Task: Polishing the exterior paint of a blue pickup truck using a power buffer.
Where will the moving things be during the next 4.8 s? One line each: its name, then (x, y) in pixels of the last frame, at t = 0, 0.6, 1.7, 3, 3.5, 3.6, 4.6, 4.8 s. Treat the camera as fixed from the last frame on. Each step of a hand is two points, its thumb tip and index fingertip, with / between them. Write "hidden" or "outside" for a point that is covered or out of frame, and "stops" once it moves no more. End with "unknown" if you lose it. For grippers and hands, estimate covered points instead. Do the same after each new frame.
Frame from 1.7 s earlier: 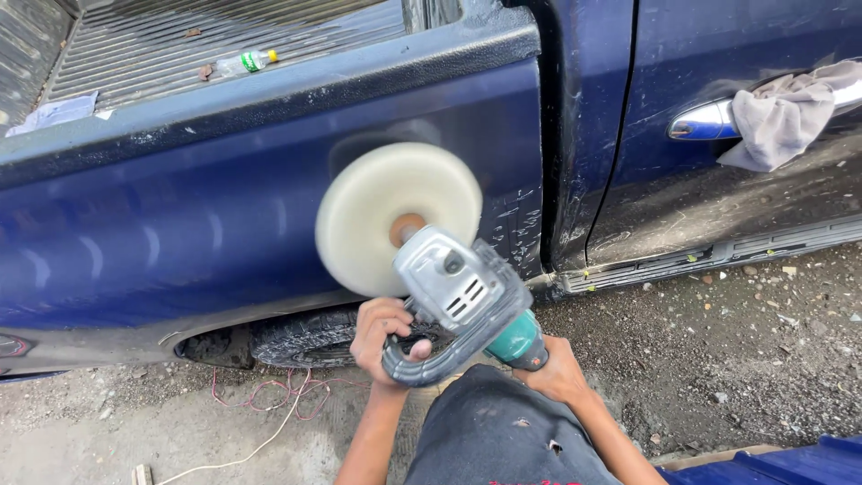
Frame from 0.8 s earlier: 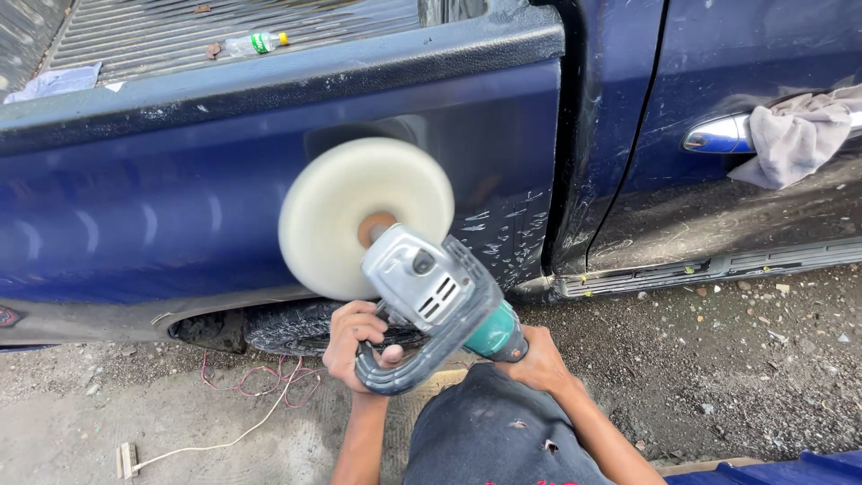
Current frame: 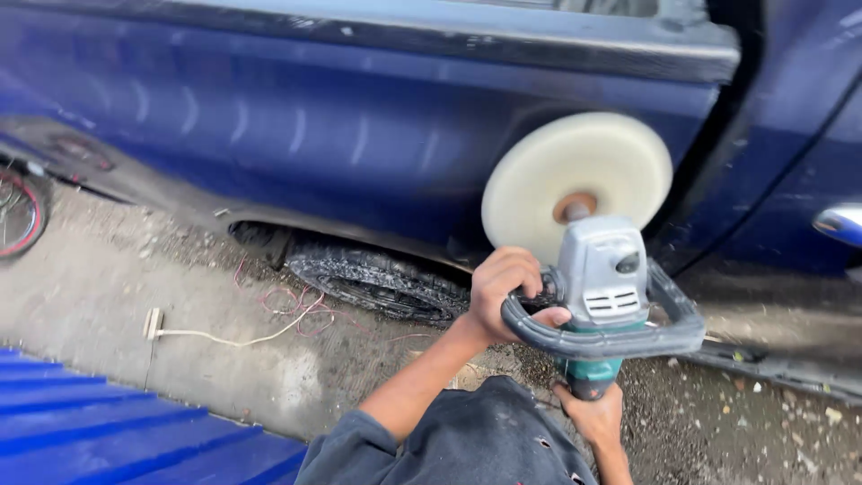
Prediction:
power buffer with white pad: (599, 267) (471, 271) (496, 302) (446, 292) (532, 289) (566, 294) (468, 287) (544, 293)
left hand: (571, 312)/(525, 294) (452, 329)/(425, 309) (488, 350)/(450, 341) (433, 334)/(403, 337) (501, 323)/(460, 318) (528, 322)/(486, 313) (442, 319)/(413, 324) (498, 315)/(458, 313)
right hand: (554, 384)/(570, 373) (507, 368)/(514, 352) (503, 360)/(509, 343) (493, 354)/(501, 337) (519, 378)/(538, 353) (524, 378)/(549, 353) (497, 366)/(504, 349) (506, 374)/(516, 355)

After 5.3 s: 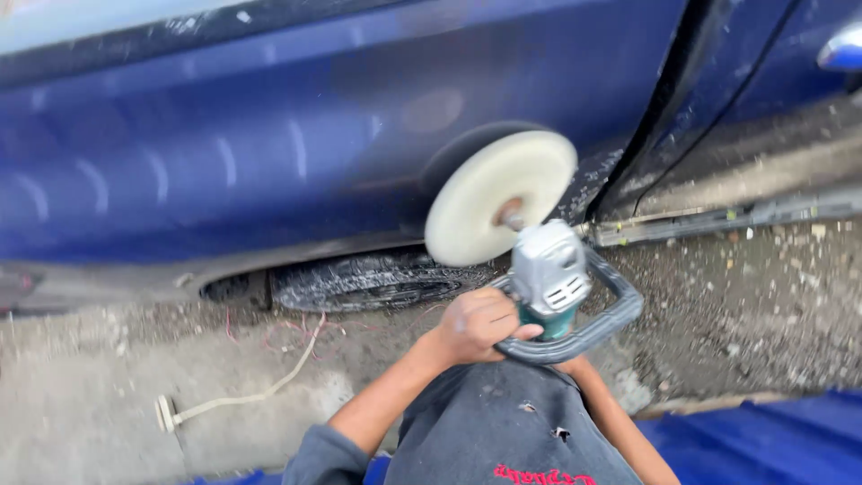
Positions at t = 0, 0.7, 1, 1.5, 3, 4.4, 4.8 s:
power buffer with white pad: (547, 265) (521, 289) (564, 287) (607, 264) (610, 263) (577, 285) (611, 261)
left hand: (539, 337)/(510, 330) (527, 355)/(499, 353) (569, 354)/(555, 344) (596, 334)/(616, 318) (622, 320)/(597, 318) (588, 331)/(562, 333) (626, 309)/(596, 311)
right hand: (525, 345)/(527, 328) (485, 369)/(491, 344) (501, 380)/(504, 362) (523, 355)/(528, 335) (542, 357)/(542, 337) (533, 359)/(541, 325) (565, 338)/(574, 307)

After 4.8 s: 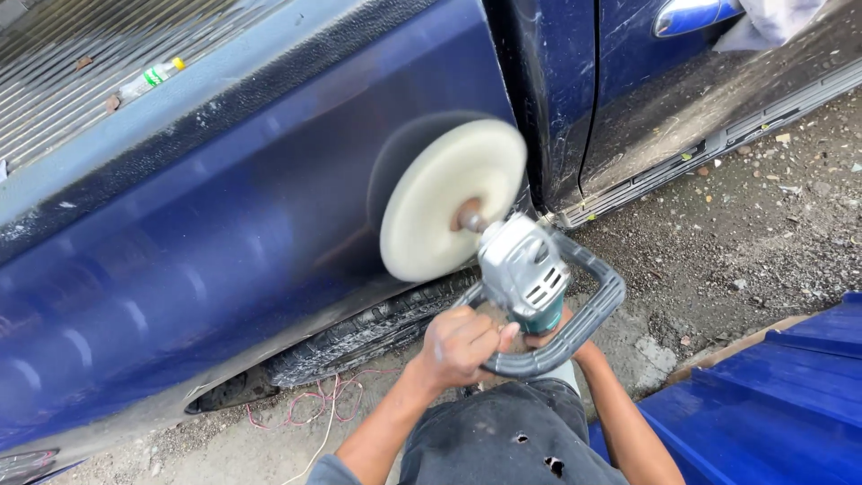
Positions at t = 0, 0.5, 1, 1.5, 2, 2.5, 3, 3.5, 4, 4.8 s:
power buffer with white pad: (520, 264) (466, 324) (531, 269) (528, 288) (471, 317) (533, 299) (534, 295) (478, 323) (540, 301) (468, 332)
left hand: (513, 333)/(488, 346) (474, 385)/(456, 402) (540, 342)/(520, 340) (517, 373)/(529, 351) (474, 396)/(456, 404) (537, 367)/(538, 352) (528, 367)/(532, 350) (477, 406)/(473, 400) (538, 359)/(539, 346) (463, 424)/(472, 396)
right hand: (525, 342)/(523, 307) (497, 372)/(492, 333) (516, 368)/(510, 346) (503, 385)/(497, 361) (468, 382)/(459, 352) (494, 415)/(489, 391) (483, 407)/(481, 383) (472, 392)/(466, 365) (470, 422)/(471, 396) (458, 407)/(469, 357)

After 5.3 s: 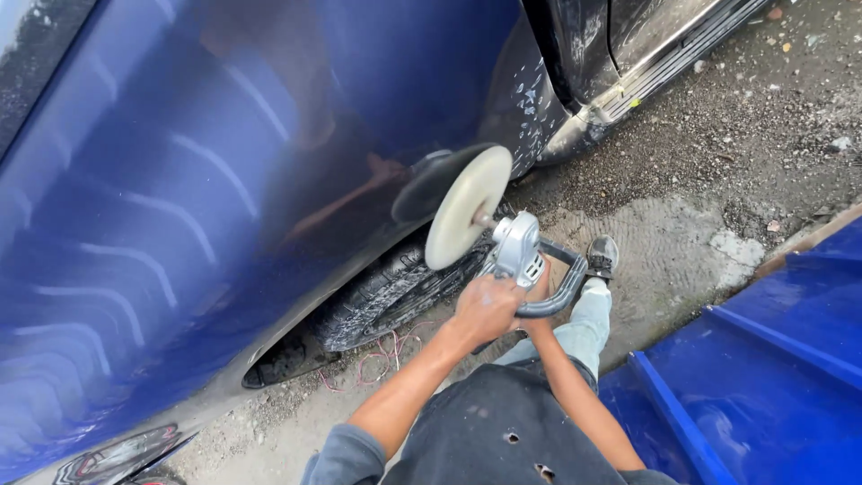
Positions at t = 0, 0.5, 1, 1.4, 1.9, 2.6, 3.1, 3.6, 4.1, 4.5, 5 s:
power buffer with white pad: (516, 247) (533, 239) (480, 277) (522, 238) (481, 271) (519, 224) (538, 217) (468, 273) (459, 292) (490, 266) (497, 259)
left hand: (516, 318)/(514, 301) (539, 294)/(537, 286) (483, 367)/(488, 339) (516, 303)/(515, 290) (480, 361)/(485, 333) (525, 292)/(526, 273) (546, 262)/(552, 243) (472, 366)/(476, 339) (462, 364)/(459, 351) (511, 316)/(507, 309) (508, 309)/(505, 302)
right hand: (503, 278)/(531, 252) (526, 274)/(534, 259) (463, 314)/(501, 264) (506, 276)/(535, 252) (467, 303)/(504, 257) (511, 258)/(534, 231) (530, 256)/(547, 236) (454, 309)/(491, 262) (453, 318)/(468, 294) (476, 314)/(479, 300) (494, 293)/(490, 284)

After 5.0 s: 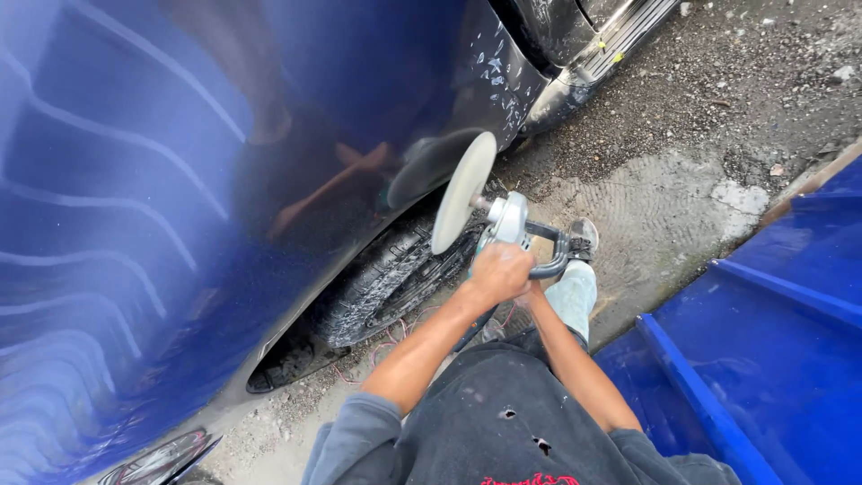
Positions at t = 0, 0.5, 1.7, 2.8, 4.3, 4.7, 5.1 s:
power buffer with white pad: (506, 224) (432, 272) (492, 227) (506, 174) (576, 90) (575, 105) (562, 92)
left hand: (523, 273)/(519, 267) (449, 359)/(446, 339) (499, 302)/(493, 289) (521, 249)/(519, 242) (602, 167)/(602, 144) (600, 171)/(594, 163) (594, 200)/(600, 158)
right hand: (509, 261)/(504, 252) (425, 311)/(451, 254) (489, 253)/(502, 227) (509, 221)/(539, 162) (567, 151)/(595, 84) (563, 162)/(591, 110) (559, 154)/(593, 67)

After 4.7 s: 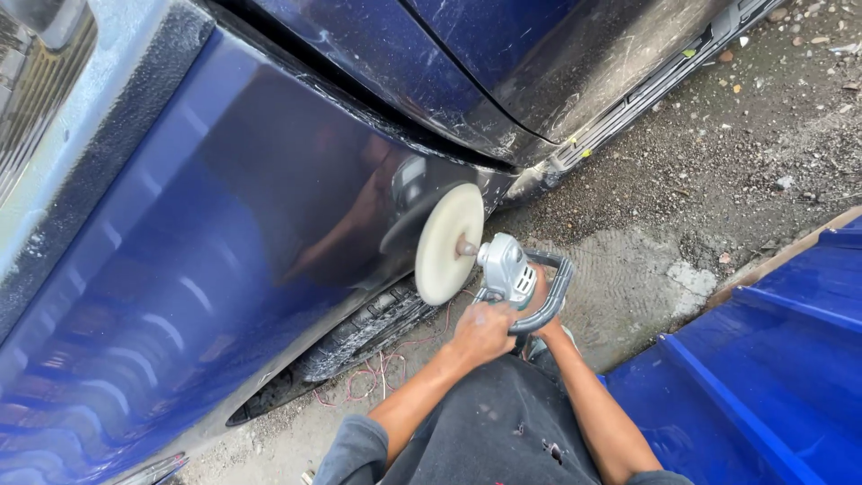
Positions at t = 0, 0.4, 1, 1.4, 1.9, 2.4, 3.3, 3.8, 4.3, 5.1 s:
power buffer with white pad: (505, 268) (485, 276) (513, 257) (478, 283) (500, 272) (500, 270) (531, 248) (470, 312) (444, 326) (500, 274)
left hand: (512, 333)/(509, 325) (496, 368)/(501, 340) (515, 314)/(514, 307) (489, 374)/(490, 348) (506, 347)/(507, 325) (504, 354)/(508, 328) (544, 309)/(538, 294) (471, 401)/(469, 387) (440, 417)/(444, 402) (498, 337)/(498, 329)
right hand: (496, 305)/(522, 265) (482, 316)/(513, 256) (504, 291)/(531, 257) (473, 320)/(503, 265) (491, 309)/(520, 266) (489, 308)/(522, 259) (530, 285)/(548, 256) (464, 343)/(496, 301) (439, 360)/(473, 309) (502, 307)/(527, 271)

